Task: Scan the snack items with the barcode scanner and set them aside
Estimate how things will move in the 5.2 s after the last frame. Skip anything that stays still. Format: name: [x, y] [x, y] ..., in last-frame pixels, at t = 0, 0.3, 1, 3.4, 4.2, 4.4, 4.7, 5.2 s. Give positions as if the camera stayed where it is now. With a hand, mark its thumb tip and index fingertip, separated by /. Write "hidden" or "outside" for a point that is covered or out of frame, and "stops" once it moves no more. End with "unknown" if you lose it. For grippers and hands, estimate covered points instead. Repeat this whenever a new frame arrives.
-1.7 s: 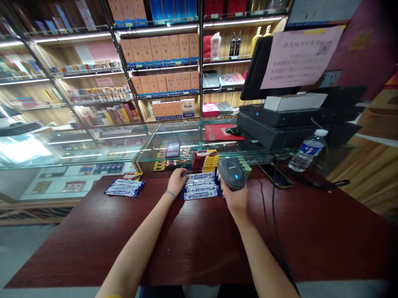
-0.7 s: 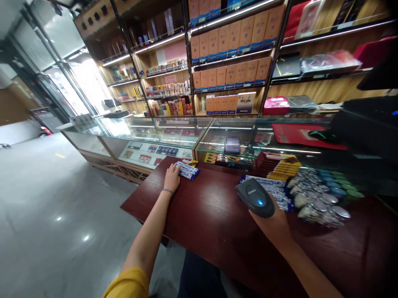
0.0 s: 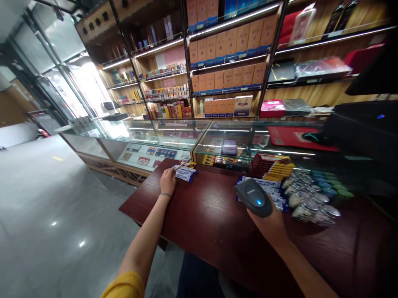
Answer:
gray handheld barcode scanner: [254, 197] [254, 197] [254, 198] [317, 190] [248, 196] [242, 200] [243, 201] [252, 198]
blue and white snack stick: [179, 167] [188, 155] [221, 170] [258, 182] hidden hidden hidden hidden
left hand: [174, 173]/[177, 168] [191, 165]/[192, 164] [222, 179]/[222, 177] [242, 180]/[248, 175] [178, 178]/[181, 173] [176, 180]/[179, 173] [177, 181]/[183, 176] [185, 175]/[186, 172]

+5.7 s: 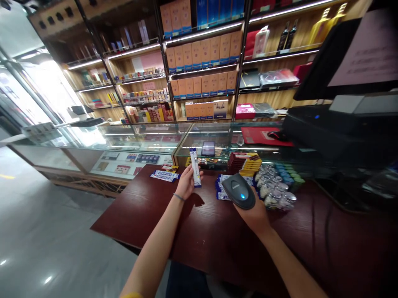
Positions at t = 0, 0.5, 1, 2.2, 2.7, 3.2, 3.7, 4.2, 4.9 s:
gray handheld barcode scanner: [239, 191] [229, 194] [231, 194] [285, 182] [284, 183] [281, 182] [256, 182] [226, 194] [228, 193]
blue and white snack stick: [195, 167] [197, 175] [197, 176] [244, 180] [244, 180] [240, 179] hidden hidden hidden
left hand: [194, 168]/[195, 165] [199, 177]/[198, 173] [199, 178]/[198, 174] [234, 187]/[241, 182] [233, 187]/[241, 182] [227, 184]/[232, 178] [181, 179]/[185, 174] [162, 181]/[166, 171] [163, 178]/[167, 175]
right hand: [234, 199]/[240, 186] [232, 204]/[233, 186] [233, 204]/[233, 189] [265, 188]/[282, 178] [267, 187]/[281, 181] [265, 187]/[277, 179] [246, 189]/[254, 181] [223, 200]/[226, 189] [225, 200]/[228, 189]

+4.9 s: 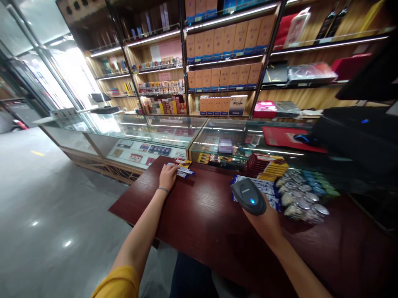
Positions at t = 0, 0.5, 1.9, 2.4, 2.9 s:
gray handheld barcode scanner: [249, 196] [264, 194] [240, 206] [275, 193] [319, 195]
blue and white snack stick: [178, 168] [211, 165] [198, 170] [205, 173] [250, 174]
left hand: [177, 171]/[181, 169] [211, 168]/[212, 169] [193, 167]/[195, 168] [201, 167]/[201, 167] [240, 179]/[244, 173]
right hand: [244, 202]/[249, 191] [258, 200]/[267, 189] [247, 215]/[243, 202] [265, 200]/[273, 191] [300, 196]/[310, 195]

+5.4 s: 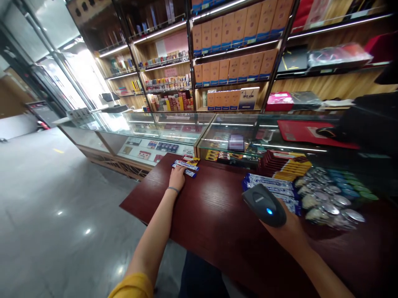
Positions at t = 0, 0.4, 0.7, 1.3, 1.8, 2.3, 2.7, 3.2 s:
gray handheld barcode scanner: [265, 205] [266, 205] [271, 203] [280, 198] [265, 200] [262, 202] [312, 194] hidden
blue and white snack stick: [188, 172] [193, 177] [197, 167] [214, 163] [217, 175] [218, 176] [224, 170] [273, 182]
left hand: [182, 174]/[189, 168] [189, 177]/[192, 175] [194, 171]/[195, 167] [214, 162]/[214, 161] [221, 173]/[221, 173] [221, 174]/[221, 176] [226, 174]/[226, 166] [266, 197]/[273, 188]
right hand: [262, 213]/[264, 200] [262, 213]/[265, 199] [265, 210]/[271, 199] [275, 206]/[283, 195] [269, 212]/[268, 193] [267, 215]/[265, 197] [296, 201]/[311, 193] unknown

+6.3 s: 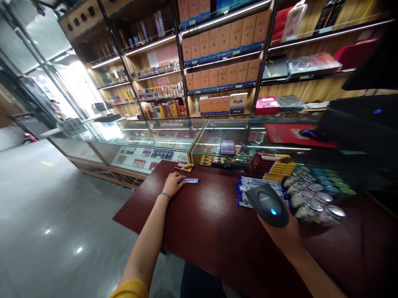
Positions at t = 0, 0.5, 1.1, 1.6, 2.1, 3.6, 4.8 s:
gray handheld barcode scanner: hidden hidden [271, 200] [256, 203] [254, 206] hidden [344, 193]
blue and white snack stick: [188, 180] [187, 159] [211, 176] [214, 177] [214, 177] [266, 184] [267, 183]
left hand: [186, 181]/[187, 178] [185, 159]/[188, 160] [209, 172]/[212, 175] [215, 183]/[215, 177] [215, 183]/[216, 177] [255, 196]/[261, 193] [258, 193]/[265, 188]

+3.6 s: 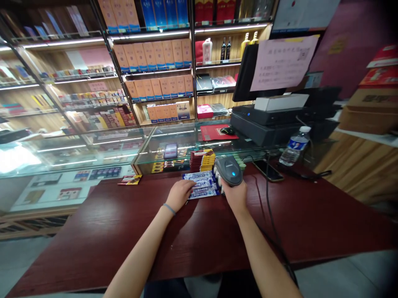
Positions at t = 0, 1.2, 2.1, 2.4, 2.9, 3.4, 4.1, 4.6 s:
gray handheld barcode scanner: hidden [234, 168] [201, 187] [199, 191] [198, 189] [196, 190] [193, 191] [188, 198]
red and yellow snack packet: [130, 180] [130, 180] [130, 180] [134, 180] [131, 178] [141, 182] [151, 177] [151, 177]
left hand: [193, 188]/[197, 184] [196, 185]/[199, 179] [139, 185]/[137, 176] [142, 184]/[134, 175] [135, 181]/[134, 177] [129, 181]/[138, 179] [152, 181]/[150, 179] [152, 181]/[151, 178]

